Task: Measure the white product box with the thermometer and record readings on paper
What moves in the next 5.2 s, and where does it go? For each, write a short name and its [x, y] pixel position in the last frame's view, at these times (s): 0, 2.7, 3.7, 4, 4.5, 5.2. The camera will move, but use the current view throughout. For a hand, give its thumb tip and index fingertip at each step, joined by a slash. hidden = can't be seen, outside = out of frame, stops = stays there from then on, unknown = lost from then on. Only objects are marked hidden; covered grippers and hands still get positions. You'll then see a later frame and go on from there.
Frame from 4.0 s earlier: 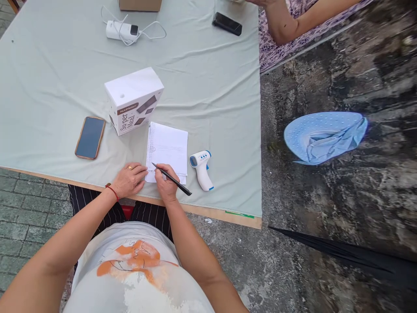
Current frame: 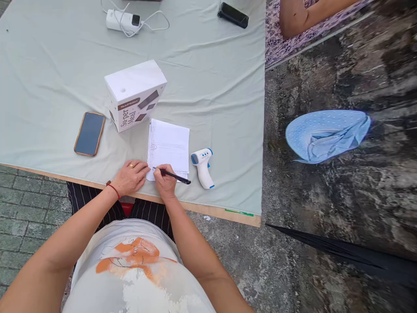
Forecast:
white Super Meal product box: [136, 96] [135, 121] [135, 120] [135, 120] [136, 107] [136, 86]
white and blue infrared thermometer: [203, 166] [148, 152] [199, 155] [210, 148] [200, 158] [203, 164]
black pen: [172, 176] [168, 159] [168, 159] [168, 159] [168, 159] [170, 155]
left hand: [144, 176]/[149, 170] [123, 137]/[121, 130] [122, 135]/[119, 127] [123, 135]/[119, 126] [125, 131]/[117, 113] [131, 150]/[127, 134]
right hand: [158, 169]/[157, 172] [147, 158]/[143, 165] [187, 166]/[178, 161] [197, 162]/[194, 153] [192, 162]/[204, 157] [167, 156]/[165, 146]

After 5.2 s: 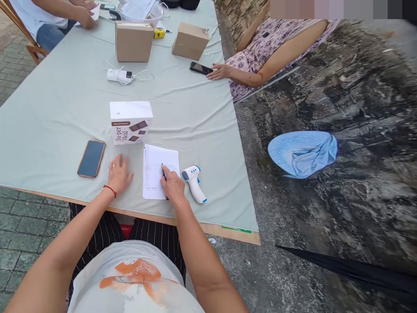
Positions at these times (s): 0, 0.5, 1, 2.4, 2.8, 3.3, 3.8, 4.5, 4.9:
black pen: [164, 176] [179, 188] [172, 196] [168, 196] stops
left hand: [131, 172]/[127, 158] [141, 189]/[146, 182] [143, 191]/[148, 186] stops
right hand: [164, 177]/[161, 167] [170, 183]/[165, 179] [157, 190]/[157, 191] stops

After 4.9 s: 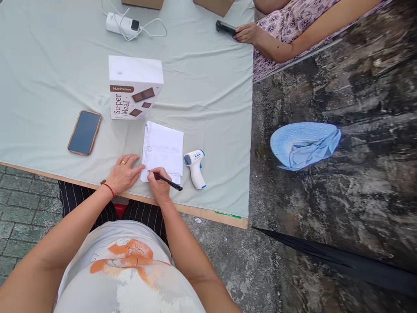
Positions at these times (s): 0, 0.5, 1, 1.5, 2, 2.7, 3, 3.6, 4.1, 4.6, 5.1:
white Super Meal product box: [135, 88] [135, 88] [135, 88] [135, 88] [136, 73] [139, 124] [138, 126] [132, 129] [132, 132] stops
white and blue infrared thermometer: [195, 168] [195, 168] [195, 168] [195, 168] [195, 168] [195, 168] [195, 168] [190, 157] [176, 137] [148, 134] [147, 135]
black pen: [166, 180] [166, 185] [180, 181] [165, 182] [190, 181] [186, 180] [188, 171] [187, 151] stops
left hand: [138, 172]/[144, 168] [137, 172]/[142, 168] [134, 171]/[139, 166] [124, 156]/[123, 145] [122, 105]/[107, 86] [115, 134]/[113, 128] [115, 134]/[115, 131] [114, 140]/[114, 133] [115, 140]/[114, 134] stops
right hand: [152, 173]/[151, 175] [150, 173]/[149, 175] [149, 170]/[147, 172] [150, 168]/[152, 156] [148, 162]/[147, 151] [149, 162]/[148, 150] [162, 154]/[156, 144] [180, 163]/[192, 158] [164, 148]/[155, 147] [140, 145]/[136, 141] [139, 145]/[136, 142]

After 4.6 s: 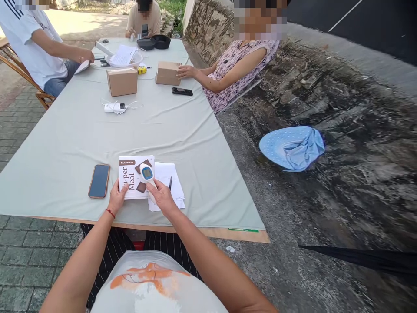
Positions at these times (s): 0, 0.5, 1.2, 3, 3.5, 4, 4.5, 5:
white Super Meal product box: [136, 177] [135, 177] [137, 176] [142, 183] [139, 167] [135, 155] [132, 154] [132, 154]
white and blue infrared thermometer: [148, 176] [148, 176] [160, 182] [207, 197] stops
black pen: [170, 183] [170, 183] [170, 183] [182, 192] [193, 210] [191, 208] stops
left hand: [128, 183]/[126, 178] [128, 184]/[125, 179] [127, 184]/[124, 178] [136, 188]/[132, 179] [132, 177]/[125, 165] [132, 175]/[122, 167] [146, 197]/[141, 188] [156, 188]/[153, 186]
right hand: [145, 183]/[143, 180] [145, 183]/[143, 180] [159, 188]/[153, 189] [183, 193]/[181, 182] [189, 204]/[191, 200] [186, 204]/[187, 198] [185, 205]/[184, 197] [187, 207]/[182, 199]

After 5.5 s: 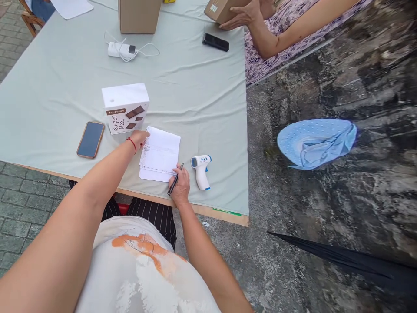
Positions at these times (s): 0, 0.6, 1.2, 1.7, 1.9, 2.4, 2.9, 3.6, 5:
black pen: [175, 180] [178, 180] [204, 191] [176, 191] [176, 192] [174, 160] [151, 163] [160, 163] [162, 164]
folded white paper sheets: [160, 155] [162, 153] [155, 173] [150, 171] [151, 174] stops
left hand: [150, 137]/[147, 136] [159, 146]/[158, 142] [146, 165]/[147, 159] [147, 159]/[139, 138] [156, 166]/[152, 144] [157, 176]/[151, 153] [146, 164]/[144, 151] [151, 180]/[145, 159] [143, 162]/[142, 152]
right hand: [174, 178]/[171, 170] [175, 181]/[173, 171] [184, 178]/[188, 179] [168, 183]/[171, 184] [168, 184]/[170, 183] [167, 150]/[165, 145] [148, 159]/[143, 154] [156, 158]/[155, 153] [155, 156]/[152, 150]

